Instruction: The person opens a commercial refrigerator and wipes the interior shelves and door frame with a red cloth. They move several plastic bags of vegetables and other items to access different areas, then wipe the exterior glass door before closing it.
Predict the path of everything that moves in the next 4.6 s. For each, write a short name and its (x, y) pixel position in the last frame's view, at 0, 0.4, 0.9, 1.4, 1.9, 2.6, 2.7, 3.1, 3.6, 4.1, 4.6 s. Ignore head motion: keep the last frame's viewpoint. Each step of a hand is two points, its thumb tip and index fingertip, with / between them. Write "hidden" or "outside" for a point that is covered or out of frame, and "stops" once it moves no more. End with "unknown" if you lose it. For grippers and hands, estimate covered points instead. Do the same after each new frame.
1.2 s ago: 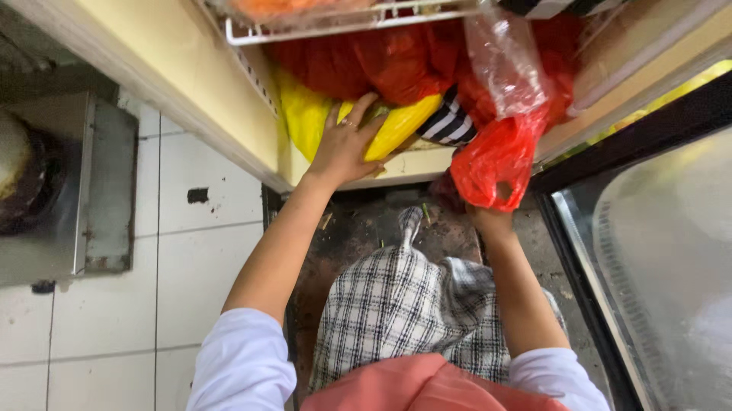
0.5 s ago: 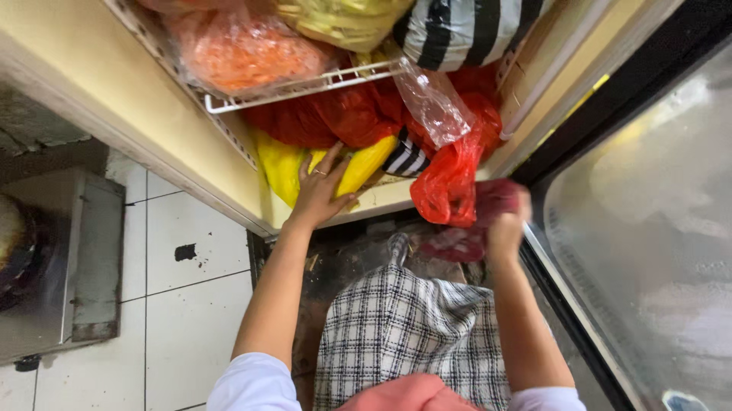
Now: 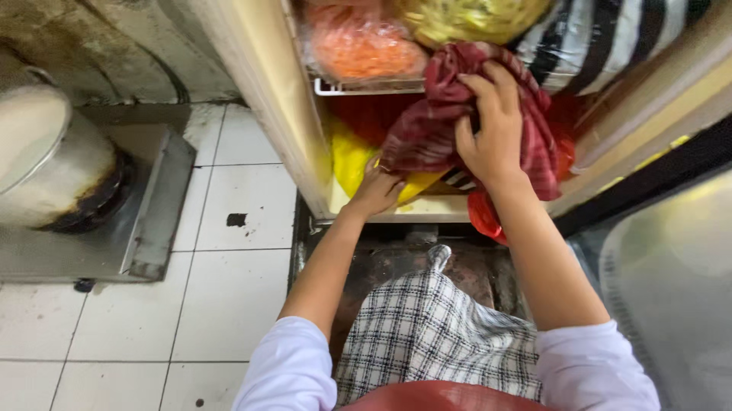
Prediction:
red checked cloth: (463, 114) (457, 123) (244, 64) (320, 163) (238, 51) hidden hidden hidden hidden hidden hidden
yellow plastic bag: (372, 166) (368, 171) (401, 143) stops
left hand: (404, 185)/(408, 175) (387, 192)/(393, 178) (289, 184)/(255, 160) (297, 181)/(260, 147) (279, 150)/(242, 112) unknown
right hand: (471, 116)/(472, 83) (437, 130)/(432, 109) (255, 86)/(272, 31) (317, 190)/(305, 165) (232, 100)/(209, 32) unknown

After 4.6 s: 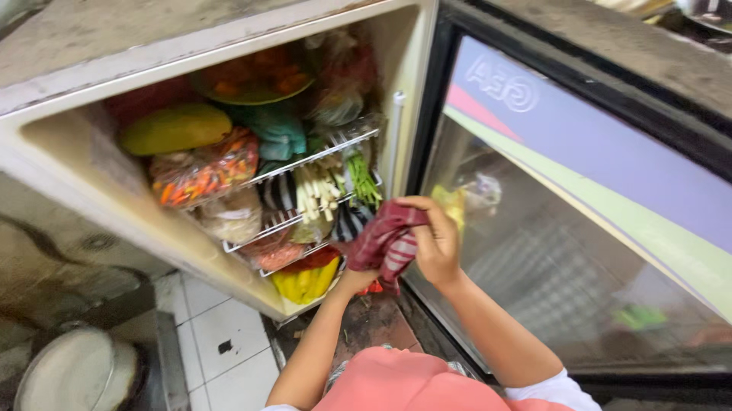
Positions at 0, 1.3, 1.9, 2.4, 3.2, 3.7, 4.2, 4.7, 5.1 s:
red checked cloth: (383, 240) (503, 317) (443, 347) (381, 360) outside (200, 392) (217, 354) (364, 236) (313, 257)
glass refrigerator door: (566, 217) (588, 209) (584, 262) (506, 302) (276, 214) (270, 189) (269, 199) stops
left hand: (387, 264)/(382, 233) (481, 295)/(485, 286) (420, 339)/(421, 321) (355, 356)/(352, 342) outside (181, 403)/(166, 394) (192, 364)/(182, 355) (281, 321)/(267, 293) (264, 303)/(258, 286)
right hand: (415, 221)/(397, 202) outside/(731, 322) (633, 361)/(616, 342) outside/(492, 386) (205, 322)/(219, 300) (176, 273)/(191, 253) (187, 293)/(197, 266) (367, 224)/(379, 202) (308, 269)/(294, 263)

